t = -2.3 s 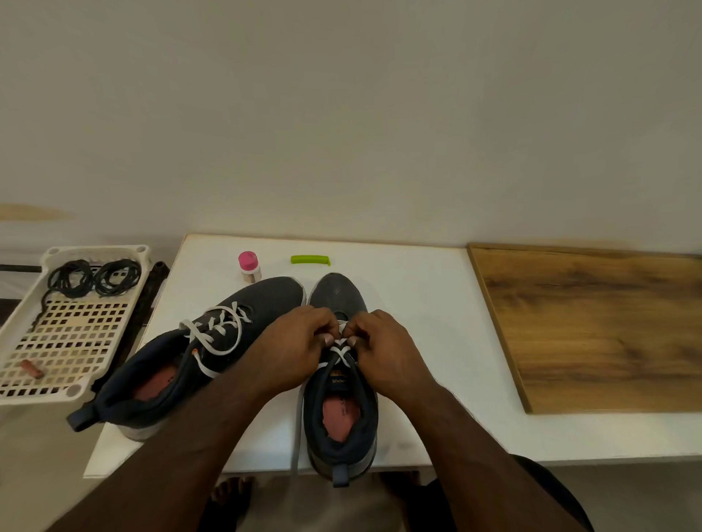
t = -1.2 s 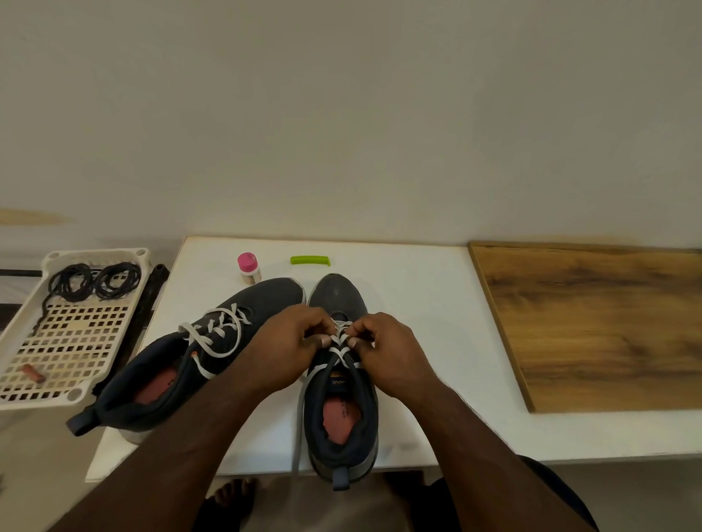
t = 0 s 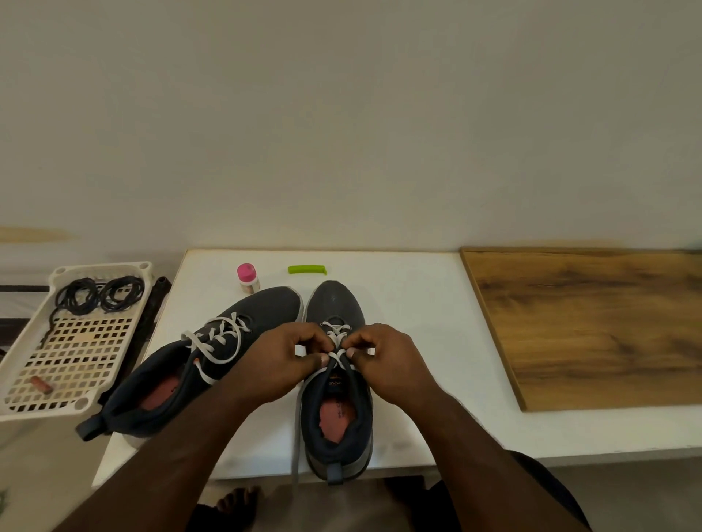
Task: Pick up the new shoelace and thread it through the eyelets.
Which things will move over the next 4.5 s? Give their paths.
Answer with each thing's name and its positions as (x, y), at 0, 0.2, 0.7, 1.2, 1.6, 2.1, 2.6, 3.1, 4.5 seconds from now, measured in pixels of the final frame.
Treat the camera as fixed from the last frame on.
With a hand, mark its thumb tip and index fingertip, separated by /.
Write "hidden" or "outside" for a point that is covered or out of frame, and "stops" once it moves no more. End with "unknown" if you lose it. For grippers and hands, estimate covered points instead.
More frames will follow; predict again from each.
white shoelace: (336, 350) (336, 345) (335, 344) (336, 343) (336, 342) (336, 339) (346, 368) (350, 397) hidden
left hand: (326, 356)/(333, 353) (324, 347)/(328, 349) (323, 345)/(329, 350) (323, 340)/(327, 346) (325, 338)/(328, 343) (326, 339)/(328, 344) (309, 373)/(311, 375) (286, 385)/(291, 390) (335, 168)/(352, 160)
right hand: (351, 349)/(344, 349) (354, 347)/(347, 351) (352, 345)/(347, 347) (353, 343)/(348, 345) (352, 343)/(349, 347) (352, 341)/(350, 345) (363, 369)/(366, 372) (384, 378)/(382, 383) (353, 194)/(363, 181)

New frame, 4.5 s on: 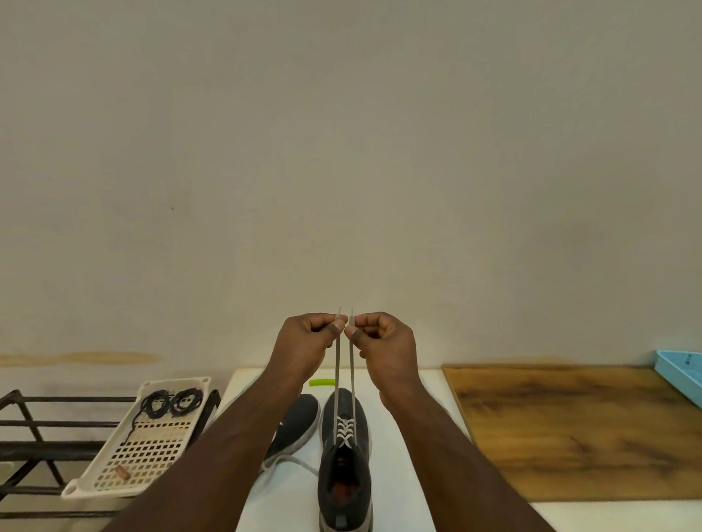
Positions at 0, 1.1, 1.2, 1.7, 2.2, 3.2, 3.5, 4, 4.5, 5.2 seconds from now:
dark grey sneaker: (346, 461) (346, 461) (346, 464) (399, 438) (406, 424) stops
dark grey sneaker: (292, 428) (292, 428) (292, 428) (292, 428) (259, 441) (324, 471) stops
white shoelace: (344, 411) (346, 429) (345, 437) (394, 414) (408, 416) stops
white shoelace: (287, 461) (287, 461) (287, 461) (287, 461) (275, 419) (329, 426) (326, 424) (323, 410) (325, 404) (328, 426)
left hand: (341, 316)/(348, 313) (306, 436)/(312, 441) (318, 455)/(319, 465) (336, 449)/(339, 445) (262, 442)/(250, 429) (322, 430)/(322, 442) (311, 396)/(319, 404) (318, 324)/(327, 328) (332, 314)/(339, 307) (308, 436)/(310, 448)
right hand: (349, 326)/(353, 321) (354, 447)/(360, 441) (346, 463)/(352, 444) (404, 447)/(406, 425) (354, 451)/(349, 423) (354, 425)/(356, 409) (360, 383)/(357, 376) (352, 325)/(357, 313) (342, 322)/(344, 312) (355, 448)/(349, 447)

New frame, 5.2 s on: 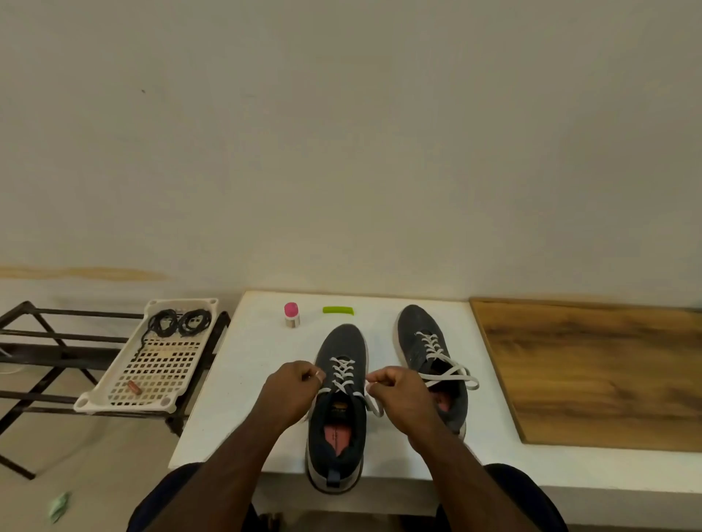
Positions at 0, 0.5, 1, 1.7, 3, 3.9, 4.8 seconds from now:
white shoelace: (343, 378) (345, 360) (348, 359) (346, 375) stops
left hand: (320, 371)/(322, 384) (346, 236)/(352, 231) (351, 234)/(357, 224) (330, 379)/(341, 371) (325, 373)/(334, 373) (328, 356)/(337, 356) (333, 359)/(339, 359)
right hand: (372, 387)/(365, 386) (375, 245)/(367, 241) (368, 249)/(371, 236) (361, 372)/(352, 365) (354, 366)/(347, 360) (357, 355)/(351, 357) (355, 362)/(352, 361)

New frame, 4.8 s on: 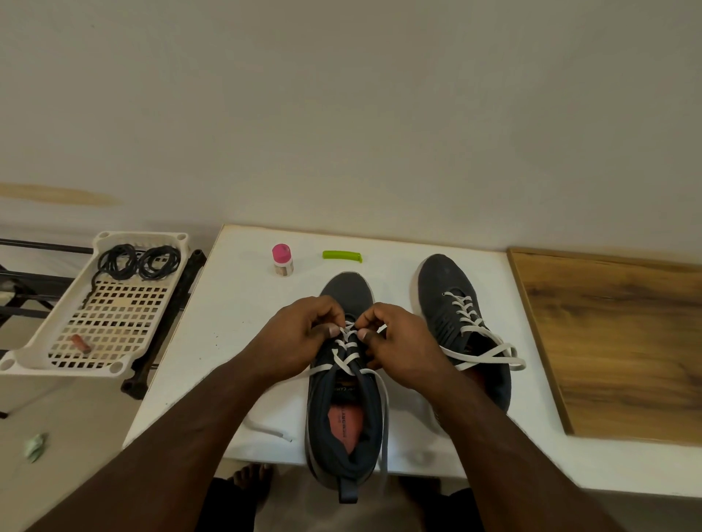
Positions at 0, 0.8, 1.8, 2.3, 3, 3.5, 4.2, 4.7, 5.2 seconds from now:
left hand: (334, 325)/(342, 327) (329, 325)/(333, 322) (324, 337)/(333, 342) (326, 338)/(333, 342) (324, 353)/(342, 349) (324, 349)/(335, 350) (326, 350)/(334, 350) (323, 351)/(332, 348) (319, 371)/(318, 374)
right hand: (364, 329)/(359, 330) (364, 330)/(357, 330) (352, 350)/(347, 345) (358, 345)/(351, 348) (358, 360)/(349, 354) (359, 356)/(354, 357) (359, 353)/(353, 353) (366, 352)/(361, 350) (378, 380)/(379, 388)

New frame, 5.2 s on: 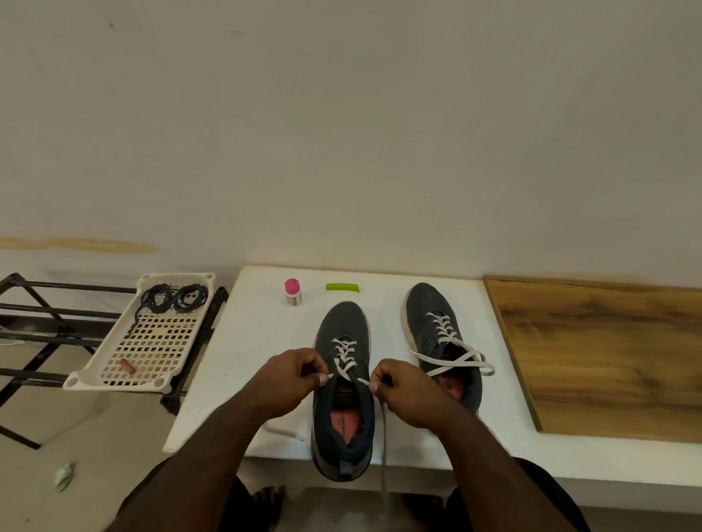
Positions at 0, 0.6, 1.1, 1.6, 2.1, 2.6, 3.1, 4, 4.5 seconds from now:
white shoelace: (346, 363) (344, 362) (340, 370) (340, 362) (343, 348) (341, 369) (344, 360) stops
left hand: (325, 376)/(324, 378) (316, 360)/(319, 362) (320, 294)/(338, 304) (328, 257)/(343, 263) (353, 219)/(363, 223) (293, 312)/(299, 303) (329, 360)/(341, 348) (321, 369)/(335, 366) (334, 351)/(347, 347)
right hand: (373, 383)/(373, 389) (380, 360)/(374, 354) (387, 289)/(370, 276) (368, 262)/(369, 248) (361, 241)/(373, 230) (385, 345)/(378, 345) (356, 374)/(351, 376) (367, 372)/(354, 371) (363, 358)/(353, 351)

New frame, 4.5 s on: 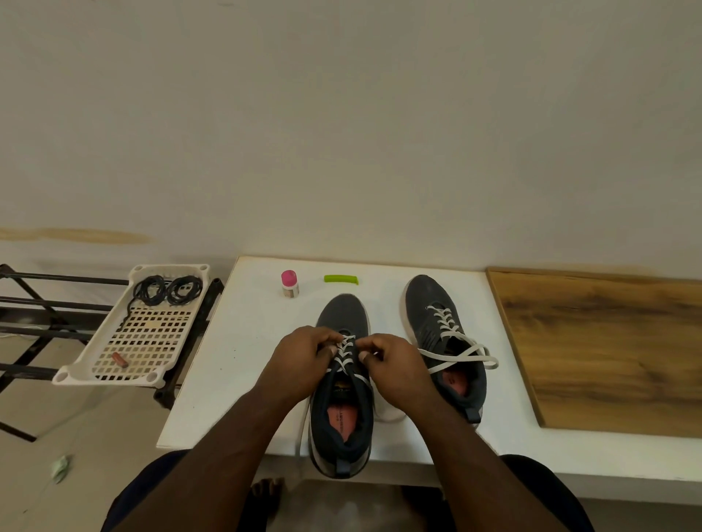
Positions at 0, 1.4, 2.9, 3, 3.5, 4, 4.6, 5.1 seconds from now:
left hand: (332, 345)/(345, 341) (331, 359)/(342, 355) (343, 373)/(355, 349) (343, 372)/(355, 348) (340, 375)/(329, 364) (332, 377)/(325, 371) (310, 343)/(317, 342) (307, 265)/(325, 265)
right hand: (362, 353)/(352, 345) (362, 349)/(353, 351) (360, 368)/(364, 378) (363, 368)/(368, 376) (366, 373)/(358, 375) (368, 367)/(359, 363) (384, 317)/(370, 313) (383, 277)/(365, 254)

